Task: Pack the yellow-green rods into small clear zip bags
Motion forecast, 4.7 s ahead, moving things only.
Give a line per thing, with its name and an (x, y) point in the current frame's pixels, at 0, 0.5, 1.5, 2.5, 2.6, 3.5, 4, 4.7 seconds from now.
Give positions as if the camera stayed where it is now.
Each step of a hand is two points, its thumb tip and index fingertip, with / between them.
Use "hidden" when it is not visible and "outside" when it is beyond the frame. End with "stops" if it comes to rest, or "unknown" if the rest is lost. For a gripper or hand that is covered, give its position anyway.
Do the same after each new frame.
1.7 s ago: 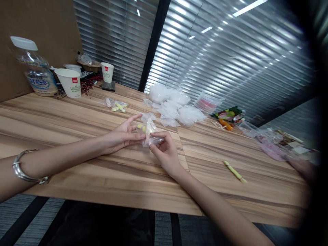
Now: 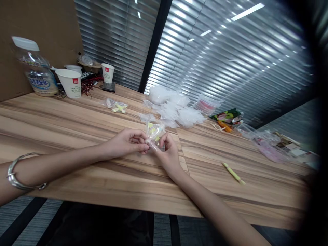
clear zip bag with yellow-green rod: (155, 133) (149, 127) (151, 146) (152, 148) (151, 149) (143, 149) (143, 150) (143, 155)
left hand: (150, 149)/(148, 144) (144, 136)/(143, 124) (144, 136)/(149, 131) (142, 141)/(144, 138) (143, 138)/(146, 131) (145, 143)/(146, 137) (144, 145)/(150, 141) (144, 150)/(153, 148)
right hand: (151, 143)/(162, 147) (154, 142)/(150, 135) (158, 136)/(154, 139) (158, 137)/(153, 140) (157, 137)/(153, 140) (148, 143)/(146, 143) (154, 138)/(149, 141) (152, 140)/(147, 142)

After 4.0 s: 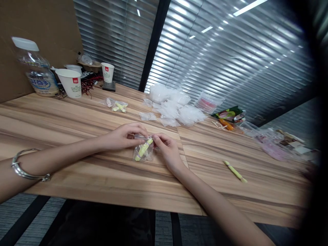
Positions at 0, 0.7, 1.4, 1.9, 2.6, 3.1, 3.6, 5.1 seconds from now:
clear zip bag with yellow-green rod: (143, 148) (144, 154) (141, 149) (144, 149) (144, 147) (146, 152) (145, 155) (141, 155)
left hand: (144, 144)/(150, 140) (145, 149)/(153, 147) (143, 143)/(147, 139) (142, 139)/(143, 131) (142, 137)/(139, 138) (145, 142)/(143, 142) (145, 144)/(142, 145) (148, 144)/(144, 147)
right hand: (154, 137)/(149, 140) (152, 139)/(147, 141) (151, 140)/(150, 138) (154, 138)/(157, 134) (153, 138)/(154, 132) (152, 141)/(155, 137) (149, 143)/(150, 137) (148, 144)/(150, 139)

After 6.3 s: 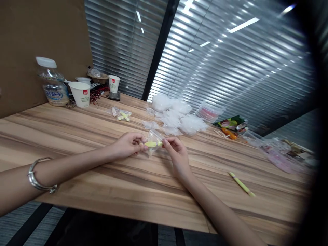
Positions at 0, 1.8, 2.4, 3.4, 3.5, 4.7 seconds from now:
clear zip bag with yellow-green rod: (153, 143) (132, 117) stops
yellow-green rod: (241, 184) hidden (168, 142) (165, 143) (163, 147) (164, 142)
small clear zip bag: (150, 125) (150, 125) (150, 125) (150, 125) (150, 125) (152, 146)
left hand: (151, 147)/(145, 146) (131, 125)/(133, 119) (111, 112)/(114, 111) (137, 127)/(140, 117) (143, 134)/(147, 122) (154, 153)/(156, 138)

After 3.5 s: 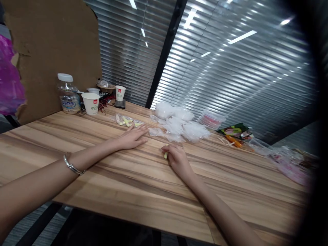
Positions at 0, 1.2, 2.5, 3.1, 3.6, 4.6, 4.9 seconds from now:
yellow-green rod: (166, 154) (167, 149) (170, 148) (174, 135) (167, 123) (163, 124) (162, 124)
small clear zip bag: (156, 132) (155, 152) (155, 142) (154, 132) (157, 123) stops
left hand: (146, 141)/(150, 129) (157, 159)/(159, 145) (156, 150)/(154, 132) (150, 139)/(151, 131) (155, 131)/(155, 120) (156, 133)/(154, 123) (157, 127)/(154, 124)
right hand: (171, 153)/(162, 150) (171, 152)/(166, 147) (172, 147)/(174, 140) (171, 137)/(166, 139) (161, 125)/(159, 126) (166, 126)/(166, 125) (166, 126)/(164, 125)

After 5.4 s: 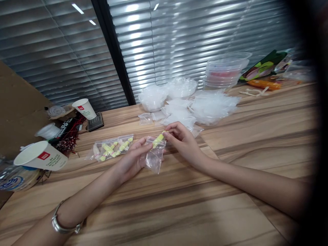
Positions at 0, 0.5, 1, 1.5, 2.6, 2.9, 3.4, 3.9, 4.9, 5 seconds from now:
yellow-green rod: (158, 141) (155, 142) (153, 147) (152, 150) (151, 150) (151, 150) (150, 151) (150, 151) (150, 149) (150, 148)
small clear zip bag: (155, 155) (153, 153) (153, 151) (153, 151) (152, 151) (152, 152) (151, 152) (151, 153) (151, 150) (152, 148)
right hand: (166, 133)/(166, 131) (161, 139)/(160, 132) (159, 143)/(158, 136) (159, 143)/(158, 139) (158, 148)/(160, 142) (157, 149)/(161, 143) (158, 150)/(159, 145) (158, 150)/(159, 145) (158, 146)/(161, 140) (159, 143)/(162, 138)

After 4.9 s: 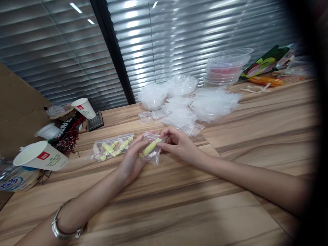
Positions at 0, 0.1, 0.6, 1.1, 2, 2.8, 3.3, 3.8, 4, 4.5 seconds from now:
yellow-green rod: (150, 148) (150, 146) (160, 140) (161, 141) (160, 143) (160, 147) (160, 144) (161, 140) stops
small clear zip bag: (152, 148) (152, 146) (161, 140) (162, 140) (161, 142) (162, 147) (164, 142) (165, 138) stops
left hand: (151, 141)/(155, 134) (149, 143)/(154, 134) (157, 147)/(157, 137) (159, 148)/(157, 138) (159, 148)/(157, 139) (159, 149)/(159, 139) (159, 149)/(158, 137) (162, 148)/(158, 137) stops
right hand: (159, 144)/(161, 139) (159, 142)/(162, 137) (166, 132)/(165, 127) (166, 133)/(165, 128) (166, 133)/(165, 131) (161, 141)/(166, 136) (163, 137)/(168, 132) (165, 133)/(170, 129) stops

